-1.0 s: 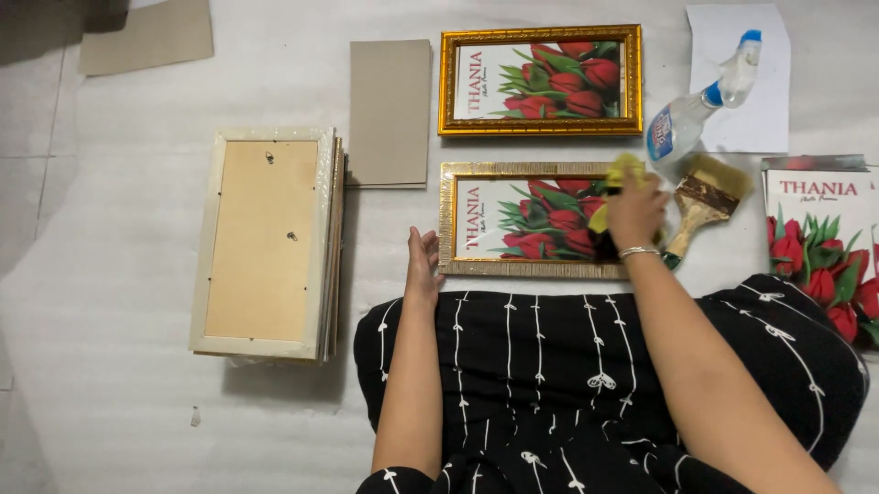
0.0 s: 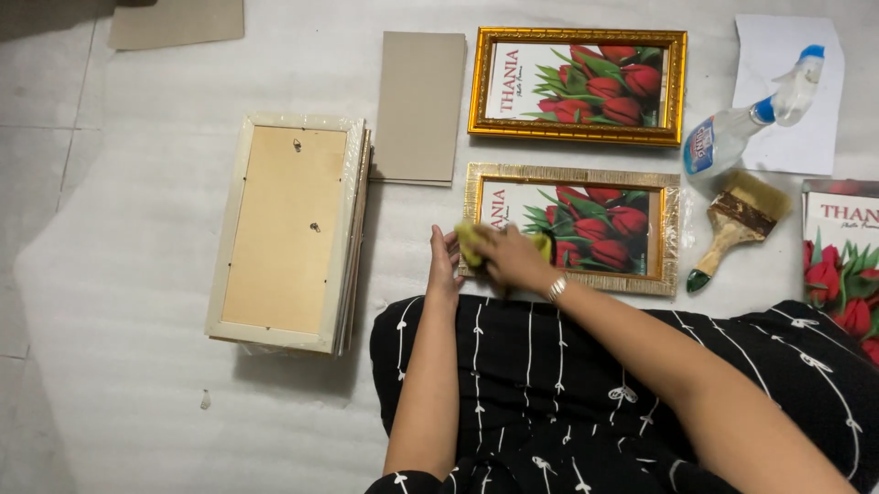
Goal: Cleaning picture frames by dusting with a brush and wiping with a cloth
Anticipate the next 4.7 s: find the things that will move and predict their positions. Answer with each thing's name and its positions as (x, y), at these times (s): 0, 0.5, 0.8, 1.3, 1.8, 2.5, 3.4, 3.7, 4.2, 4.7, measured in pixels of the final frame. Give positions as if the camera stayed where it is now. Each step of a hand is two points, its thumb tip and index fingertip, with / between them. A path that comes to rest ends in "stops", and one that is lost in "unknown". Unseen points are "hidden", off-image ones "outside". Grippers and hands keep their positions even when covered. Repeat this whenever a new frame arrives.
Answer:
yellow and black cleaning cloth: (492, 251) (531, 188) (525, 256) (596, 189) (609, 222) (635, 236) (651, 213) (648, 197) (631, 219) (575, 267)
right hand: (490, 257)/(472, 240) (524, 184)/(511, 161) (528, 258)/(509, 240) (594, 195)/(580, 162) (620, 229)/(600, 214) (645, 240)/(629, 212) (658, 218)/(652, 187) (653, 208)/(648, 172) (636, 219)/(627, 187) (575, 271)/(557, 252)

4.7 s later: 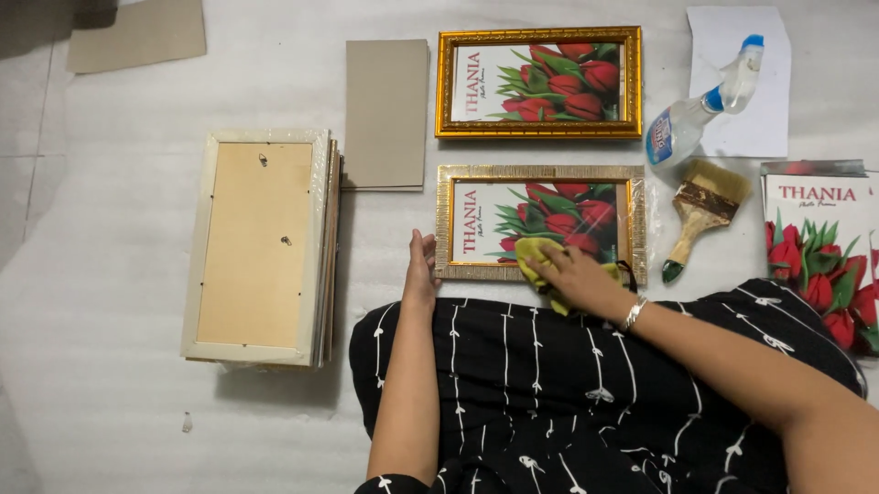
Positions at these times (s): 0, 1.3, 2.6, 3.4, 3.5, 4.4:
yellow and black cleaning cloth: (551, 268) (483, 245) (483, 184) (526, 183) (521, 202) (557, 245)
right hand: (552, 271)/(533, 253) (482, 244)/(469, 233) (471, 187)/(459, 161) (526, 193)/(503, 166) (522, 215)/(501, 188) (569, 261)/(548, 233)

